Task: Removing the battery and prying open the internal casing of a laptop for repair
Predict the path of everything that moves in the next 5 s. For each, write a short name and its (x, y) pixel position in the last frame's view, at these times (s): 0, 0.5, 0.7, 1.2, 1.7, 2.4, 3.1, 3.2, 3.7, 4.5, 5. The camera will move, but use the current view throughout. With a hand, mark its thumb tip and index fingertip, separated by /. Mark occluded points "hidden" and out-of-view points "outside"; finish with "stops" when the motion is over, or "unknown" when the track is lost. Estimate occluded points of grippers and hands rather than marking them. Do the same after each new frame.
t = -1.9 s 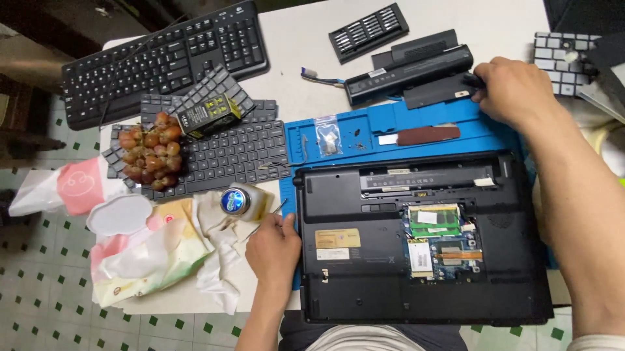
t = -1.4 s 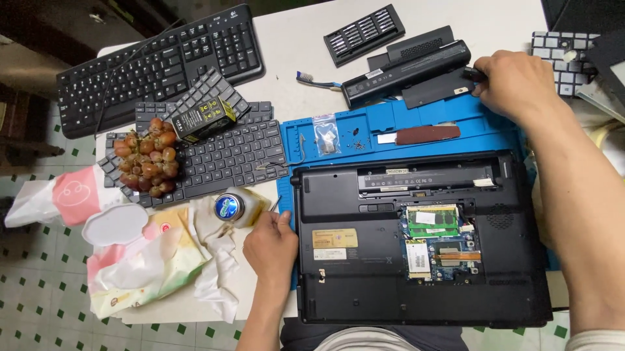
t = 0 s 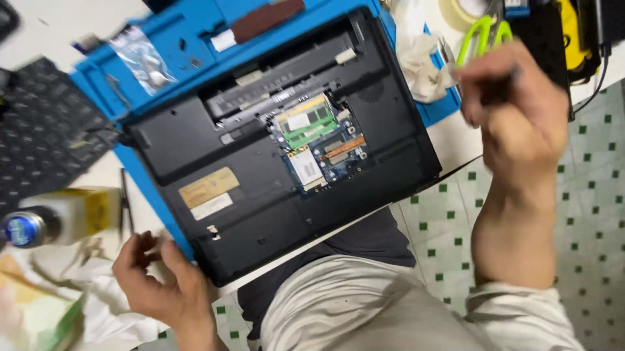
black precision screwdriver: (500, 86) (477, 197) (457, 198) (442, 206) (432, 212) (419, 217) (432, 215) (428, 212) (428, 218) (418, 212) (429, 212)
left hand: (164, 243)/(138, 234) (201, 259)/(177, 239) (197, 261)/(177, 239) (197, 269)/(177, 245) (198, 269)/(180, 245) (195, 269)/(180, 246) (194, 267)/(178, 243) (194, 267)/(177, 243) (195, 268)/(178, 244) outside outside
right hand: (473, 110)/(463, 70) (437, 198)/(464, 190) (426, 198)/(472, 186) (415, 207)/(488, 205) (406, 209)/(476, 217) (414, 210)/(446, 225) (420, 213)/(460, 220) (412, 210)/(467, 220) (419, 211)/(463, 226) (403, 217)/(447, 215) (416, 214)/(449, 207)

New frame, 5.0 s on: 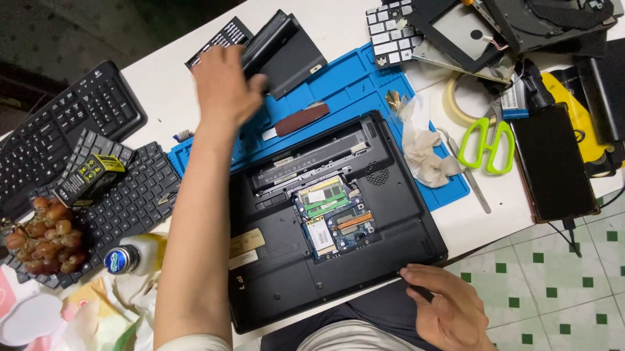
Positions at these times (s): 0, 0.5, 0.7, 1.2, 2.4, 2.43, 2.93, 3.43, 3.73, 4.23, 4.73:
long black laptop battery: (256, 51) (245, 50) (241, 50) stops
black plastic laptop cover panel: (296, 64) (296, 55) (293, 53) (284, 58) (284, 58) (284, 58) (284, 58) (284, 58) (284, 58) hidden hidden
reddish-brown sandpaper strip: (302, 119) (302, 119) (302, 119) (311, 114) (184, 117) (187, 111) (180, 123) stops
flat silver metal strip: (270, 134) (270, 134) (270, 134) (270, 134) (270, 134) (270, 134) (307, 119) (283, 111) (160, 83) (167, 125) (168, 153)
left hand: (264, 80)/(244, 52) (291, 84)/(274, 49) (287, 83)/(270, 48) (308, 127)/(297, 112) (188, 111)/(165, 114) (187, 114)/(162, 110) (295, 124)/(317, 109) (276, 118)/(297, 112) (178, 79)/(187, 75) (192, 107)/(172, 122) (249, 171)/(253, 163)
right hand: (413, 290)/(432, 287) (410, 285)/(440, 278) (415, 290)/(425, 278) (419, 288)/(439, 298) (423, 288)/(444, 293) (424, 288)/(441, 293) (416, 288)/(421, 292) (403, 286)/(429, 287) (420, 288)/(443, 284) (419, 281)/(451, 294) (429, 282)/(464, 287)

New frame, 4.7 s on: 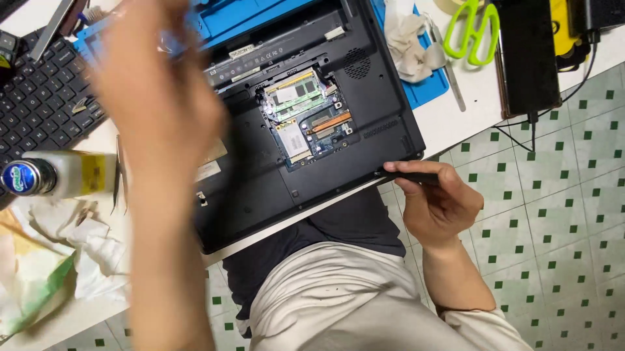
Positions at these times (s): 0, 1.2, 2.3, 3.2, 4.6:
black precision screwdriver: (410, 176) (468, 164) (458, 156) (456, 154) (464, 149)
left hand: (187, 36)/(191, 9) (373, 183)/(380, 180) (366, 180)/(375, 183) (370, 179)/(375, 184) (417, 204)/(417, 185)
right hand: (405, 178)/(447, 169) (452, 162)/(518, 165) (446, 155)/(501, 148) (436, 155)/(481, 144) (454, 154)/(499, 134)

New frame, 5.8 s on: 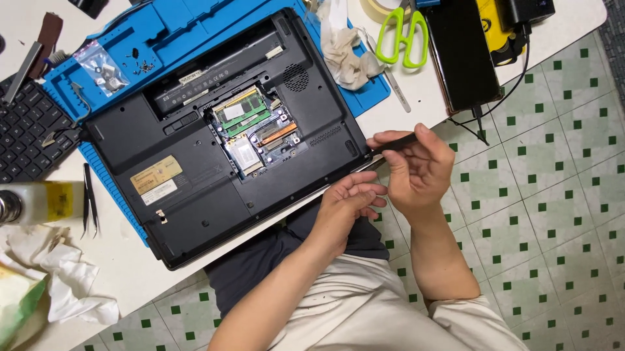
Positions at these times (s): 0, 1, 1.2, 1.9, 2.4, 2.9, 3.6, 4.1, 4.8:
black precision screwdriver: (394, 144) (418, 142) (415, 141) (382, 162) (400, 158) (418, 159) (405, 158) (401, 157) (396, 148)
left hand: (373, 194)/(375, 176) (373, 200)/(376, 184) (366, 205)/(368, 191) (355, 211)/(357, 198) (360, 212)/(363, 197) (369, 205)/(370, 193) (366, 199)/(368, 190) stops
right hand: (387, 150)/(422, 125) (408, 146)/(459, 123) (405, 148)/(414, 121) (369, 156)/(374, 156) (397, 161)/(381, 148) (406, 162)/(428, 151) (399, 161)/(439, 152) (396, 162)/(432, 152) (385, 154)/(415, 129)

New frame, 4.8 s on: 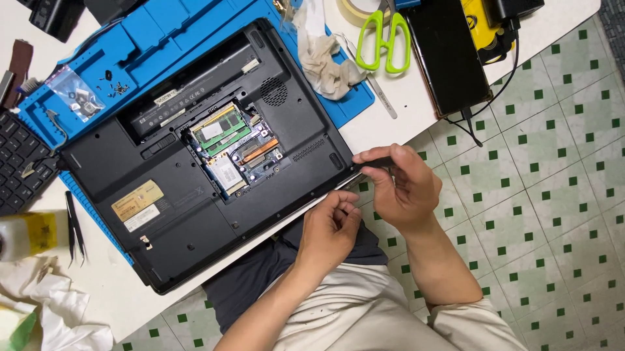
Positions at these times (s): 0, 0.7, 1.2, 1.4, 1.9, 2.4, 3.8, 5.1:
black precision screwdriver: (379, 163) (375, 166) (378, 163) (384, 159) (393, 155) (418, 152) (431, 145) (400, 120)
left hand: (355, 213)/(358, 202) (356, 212)/(358, 201) (361, 212)/(363, 200) (360, 211)/(364, 200) (361, 212)/(364, 200) (346, 175)/(355, 165) (357, 158)/(348, 164) outside
right hand: (369, 168)/(397, 143) (371, 170)/(401, 152) (367, 171)/(405, 146) (381, 164)/(416, 142) (388, 160)/(429, 138) (411, 156)/(460, 136) (428, 144)/(475, 130) (396, 120)/(437, 104)

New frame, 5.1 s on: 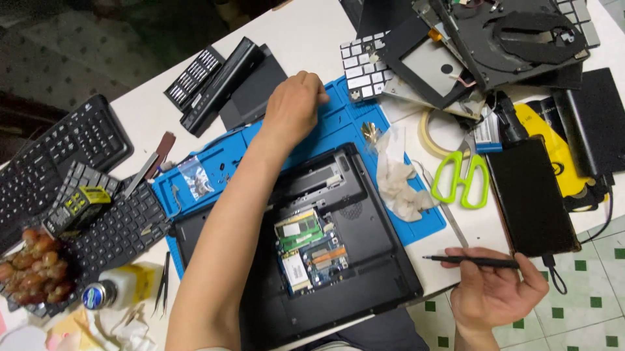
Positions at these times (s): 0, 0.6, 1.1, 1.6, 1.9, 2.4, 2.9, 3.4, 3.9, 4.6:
black precision screwdriver: (474, 260) (472, 256) (471, 256) (472, 256) (476, 256) (441, 311) (401, 340) (396, 335) (376, 340) (375, 340)
left hand: (318, 93)/(316, 98) (339, 95)/(334, 96) (319, 105)/(324, 104) (322, 93)/(333, 103) (304, 69)/(314, 67) (249, 276)/(247, 259) outside/(309, 343) outside outside outside
right hand: (469, 258)/(518, 258) (464, 251)/(513, 255) (467, 251)/(514, 256) (469, 252)/(519, 255) (474, 255)/(519, 257) (431, 307)/(485, 320) (394, 326)/outside (390, 328)/(430, 340) (374, 333)/(391, 346) (379, 333)/outside

